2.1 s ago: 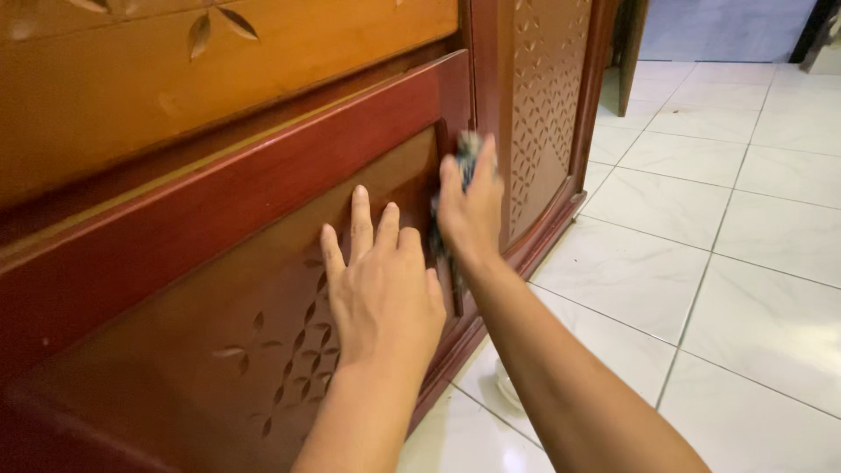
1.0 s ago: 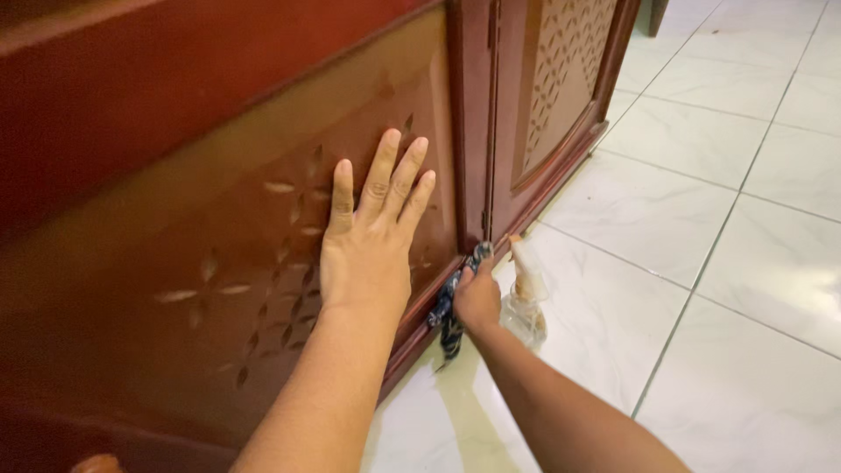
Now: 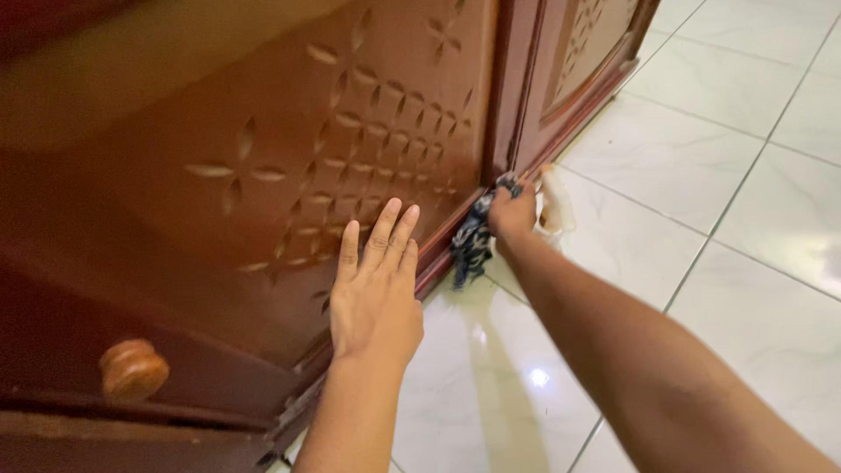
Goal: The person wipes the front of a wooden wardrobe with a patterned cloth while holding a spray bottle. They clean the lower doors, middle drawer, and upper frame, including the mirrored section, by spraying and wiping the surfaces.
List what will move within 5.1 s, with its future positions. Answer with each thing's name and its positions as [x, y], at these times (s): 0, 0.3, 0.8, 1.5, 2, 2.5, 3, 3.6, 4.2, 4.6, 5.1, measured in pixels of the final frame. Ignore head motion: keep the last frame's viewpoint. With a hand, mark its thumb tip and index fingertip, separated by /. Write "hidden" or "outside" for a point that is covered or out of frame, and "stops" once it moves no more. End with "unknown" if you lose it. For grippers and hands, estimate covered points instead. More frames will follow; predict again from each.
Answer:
blue patterned cloth: [476, 234] [445, 253] [436, 258] [411, 286] [424, 277] [389, 326] outside [167, 364] hidden hidden hidden
left hand: [401, 289]/[405, 233] [404, 295]/[406, 239] [397, 312]/[399, 253] [362, 339]/[380, 283] [252, 446]/[297, 361] outside/[217, 438] outside/[95, 454] outside unknown
right hand: [500, 191]/[514, 183] [433, 257]/[453, 248] [423, 266]/[441, 236] [372, 295]/[377, 276] [410, 234]/[420, 225] [393, 308]/[401, 295] [189, 437]/[193, 436] [186, 356]/[169, 283] unknown

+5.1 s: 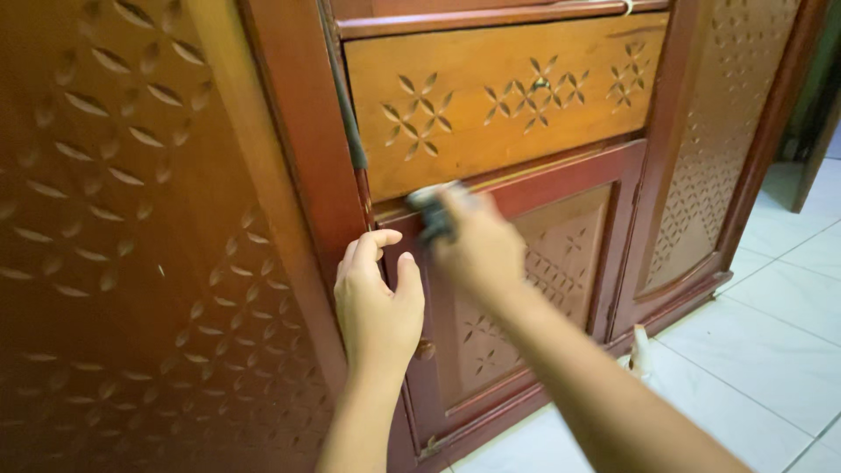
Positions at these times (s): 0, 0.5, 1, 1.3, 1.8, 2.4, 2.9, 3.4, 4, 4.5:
blue patterned cloth: [436, 213] [398, 238] [460, 219] [484, 245] [572, 306] [604, 351] [648, 262] [610, 155] outside hidden
clear spray bottle: [639, 357] [639, 357] [639, 357] [639, 357] [639, 357] [615, 373] [689, 302] [751, 139] hidden hidden
left hand: [406, 255]/[395, 239] [407, 259]/[396, 241] [421, 271]/[412, 252] [454, 267]/[446, 248] [591, 312]/[540, 260] [606, 338]/[600, 328] [669, 246]/[665, 253] [604, 132]/[597, 126] outside unknown
right hand: [434, 243]/[432, 193] [417, 259]/[414, 205] [462, 242]/[468, 186] [488, 235]/[502, 188] [566, 281]/[553, 278] [595, 360]/[600, 339] [685, 251]/[689, 242] [686, 98]/[666, 70] outside unknown

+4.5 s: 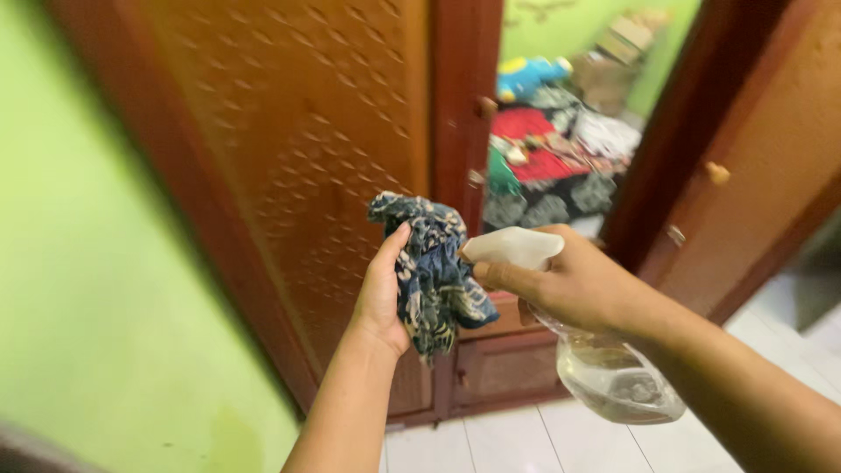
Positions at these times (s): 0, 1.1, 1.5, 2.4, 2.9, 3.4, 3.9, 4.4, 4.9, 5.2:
blue patterned cloth: [434, 269] [330, 196] [347, 112] outside outside outside outside outside outside outside
clear spray bottle: [598, 342] [299, 151] [275, 98] [351, 34] [360, 20] [339, 5] outside outside outside outside
left hand: [406, 224]/[444, 228] [282, 137]/[325, 139] [349, 65]/[306, 81] outside outside outside outside outside outside outside
right hand: [480, 271]/[469, 265] [365, 123]/[347, 120] [358, 50]/[339, 55] outside outside outside outside outside outside outside

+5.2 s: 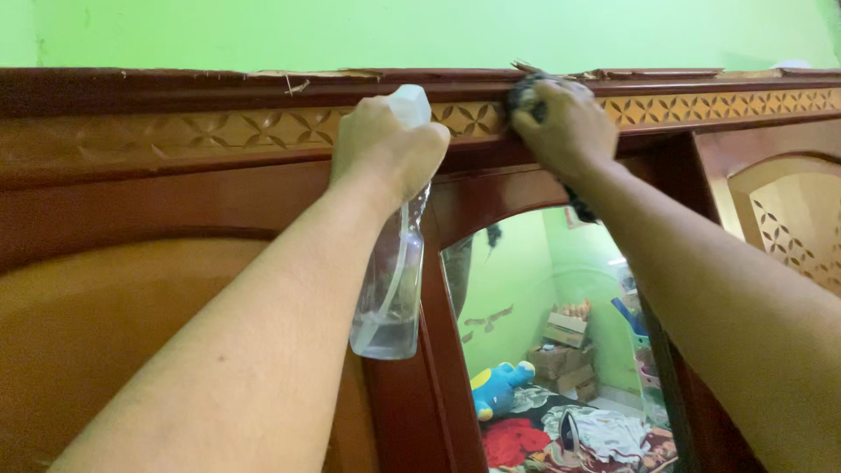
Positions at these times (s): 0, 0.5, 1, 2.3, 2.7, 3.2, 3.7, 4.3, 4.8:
blue patterned cloth: [541, 108] [559, 107] [543, 118] [600, 111] [642, 129] [662, 139] [664, 134] [645, 130] [617, 139]
clear spray bottle: [393, 256] [436, 263] [449, 276] [501, 259] [538, 247] [537, 252] [535, 249] [514, 262] [511, 263]
left hand: [427, 136]/[419, 131] [460, 156]/[455, 146] [465, 165]/[453, 165] [530, 167]/[512, 148] [545, 177]/[528, 169] [551, 173]/[533, 165] [552, 172]/[523, 152] [533, 174]/[503, 160] [531, 176]/[503, 163]
right hand: [517, 114]/[532, 104] [532, 115]/[542, 105] [510, 126]/[523, 115] [566, 127]/[575, 111] [617, 119]/[627, 101] [639, 120]/[648, 101] [630, 115]/[642, 97] [615, 116]/[625, 97] [593, 119]/[600, 105]

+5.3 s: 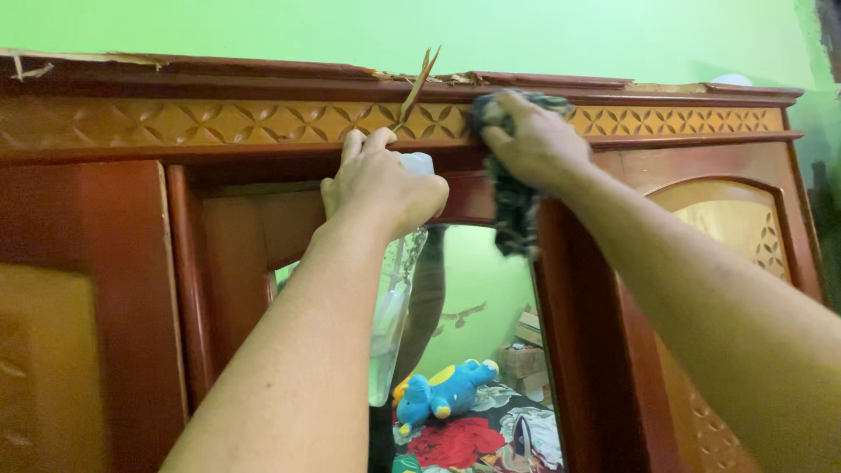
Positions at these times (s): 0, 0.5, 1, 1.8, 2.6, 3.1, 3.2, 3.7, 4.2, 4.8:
blue patterned cloth: [513, 151] [465, 137] [483, 138] [535, 161] [441, 107] [348, 129] [274, 148] [273, 160] [276, 176] [291, 167]
clear spray bottle: [394, 296] [394, 298] [397, 292] [348, 275] [170, 288] [75, 294] [84, 295] [125, 299] [176, 323] [245, 342]
left hand: [422, 194]/[396, 157] [423, 200]/[402, 179] [431, 196]/[408, 166] [396, 186]/[382, 160] [249, 176]/[262, 161] [124, 147]/[139, 132] [136, 152]/[145, 134] [176, 160]/[192, 125] [210, 171]/[221, 152] [256, 198]/[256, 187]
right hand: [492, 133]/[502, 111] [437, 141]/[449, 120] [459, 139]/[473, 122] [517, 131]/[533, 114] [391, 115]/[413, 104] [300, 136]/[327, 104] [241, 170]/[256, 132] [222, 162]/[230, 144] [223, 199]/[217, 163] [270, 190]/[266, 156]

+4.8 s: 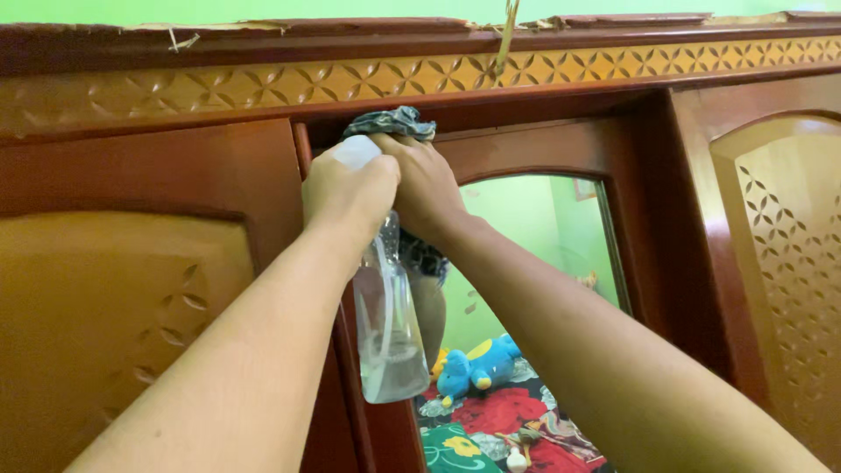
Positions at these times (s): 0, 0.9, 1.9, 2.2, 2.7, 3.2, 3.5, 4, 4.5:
blue patterned cloth: [397, 145] [616, 166] [631, 146] [545, 133] [546, 114] [571, 125] [640, 133] [665, 102] [674, 101]
clear spray bottle: [384, 296] [497, 268] [525, 263] [523, 268] [515, 258] [515, 267] [518, 274] [547, 265] [575, 249]
left hand: [390, 169]/[382, 161] [499, 155]/[506, 163] [520, 162]/[526, 151] [520, 163]/[522, 156] [516, 152]/[518, 146] [515, 163]/[516, 164] [520, 172]/[525, 169] [555, 166]/[550, 169] [582, 145]/[581, 154]
right hand: [380, 167]/[376, 137] [598, 142]/[613, 123] [616, 125]/[627, 108] [538, 155]/[535, 136] [544, 132]/[545, 114] [561, 138]/[565, 116] [622, 123]/[631, 103] [651, 134]/[644, 118] [657, 129]/[652, 108]

